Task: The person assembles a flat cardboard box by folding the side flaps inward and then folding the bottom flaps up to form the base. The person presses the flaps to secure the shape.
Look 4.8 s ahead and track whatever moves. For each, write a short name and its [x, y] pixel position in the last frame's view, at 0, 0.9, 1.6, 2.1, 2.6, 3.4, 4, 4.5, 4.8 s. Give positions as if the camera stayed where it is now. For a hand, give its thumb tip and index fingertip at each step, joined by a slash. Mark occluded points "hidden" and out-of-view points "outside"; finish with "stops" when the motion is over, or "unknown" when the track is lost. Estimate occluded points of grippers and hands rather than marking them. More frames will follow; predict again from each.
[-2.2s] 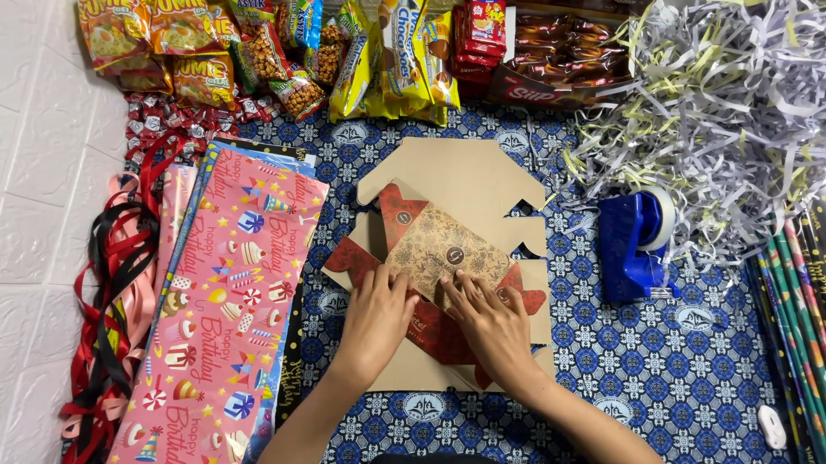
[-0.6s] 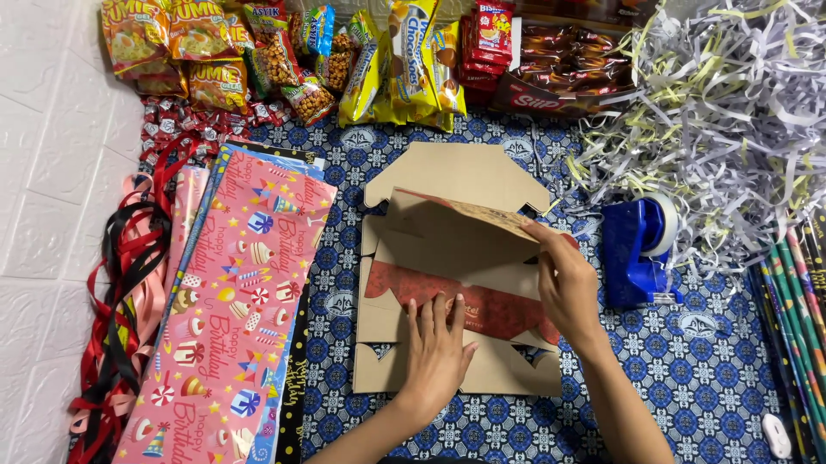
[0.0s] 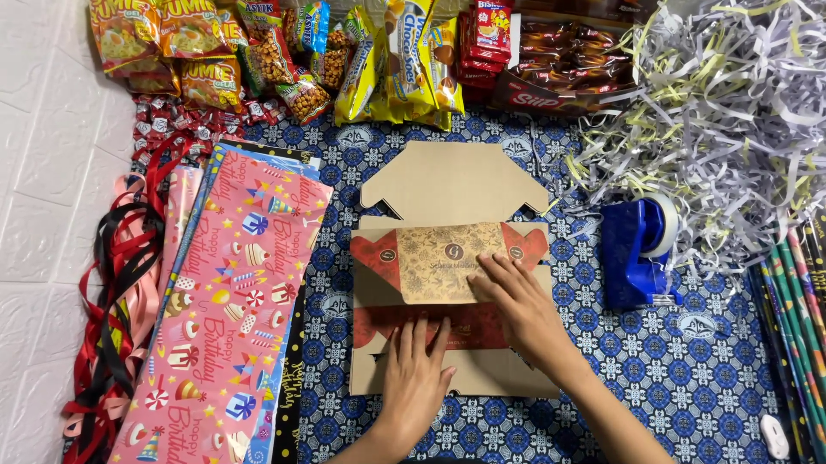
left hand: [456, 367]/[446, 320] [459, 269]/[450, 232] [457, 274]/[450, 237] [457, 274]/[450, 237] [454, 276]/[446, 234] [456, 277]/[425, 236] [467, 278]/[443, 237] [454, 275]/[437, 234] [455, 275]/[437, 235]
right hand: [509, 298]/[474, 276] [487, 280]/[476, 256] [464, 267]/[465, 233] [462, 269]/[464, 234] [461, 263]/[457, 235] [473, 256]/[472, 233] [485, 255]/[481, 232] [493, 255]/[482, 233] [495, 256]/[485, 235]

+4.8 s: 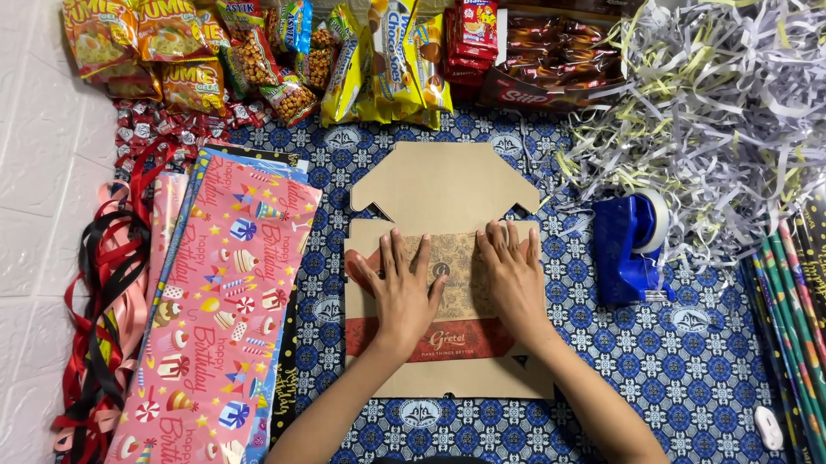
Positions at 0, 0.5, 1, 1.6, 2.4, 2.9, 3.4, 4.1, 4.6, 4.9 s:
left hand: [447, 277]/[428, 236] [447, 276]/[429, 237] [448, 276]/[429, 236] [442, 280]/[428, 237] [435, 280]/[411, 235] [429, 279]/[395, 236] [428, 283]/[389, 239] [430, 276]/[398, 235] [433, 281]/[413, 236] [440, 276]/[414, 237]
right hand: [486, 256]/[477, 235] [490, 253]/[482, 236] [463, 263]/[453, 237] [450, 257]/[439, 237] [440, 259]/[430, 236] [439, 254]/[427, 234] [433, 264]/[415, 238] [435, 266]/[416, 239] [442, 269]/[426, 239] [459, 256]/[443, 238]

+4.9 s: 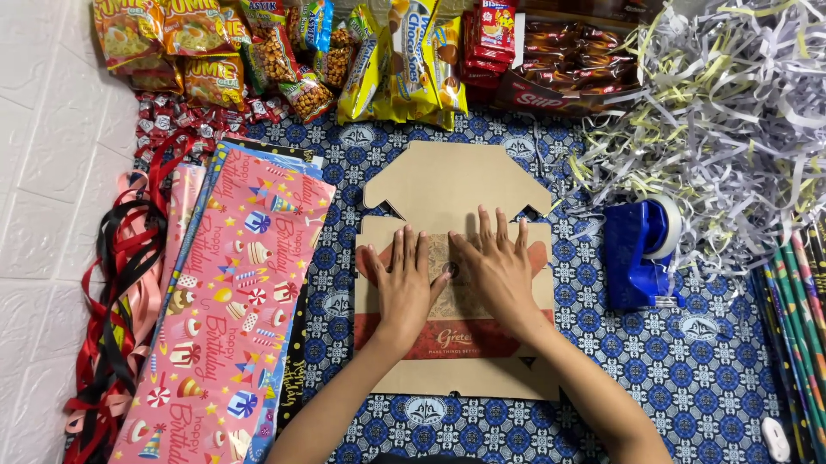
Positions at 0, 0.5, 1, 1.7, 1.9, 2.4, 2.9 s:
right hand: [470, 256]/[455, 237] [490, 257]/[463, 235] [490, 258]/[472, 238] [489, 256]/[477, 239] [499, 252]/[489, 237] [505, 253]/[497, 237] [513, 265]/[486, 229]

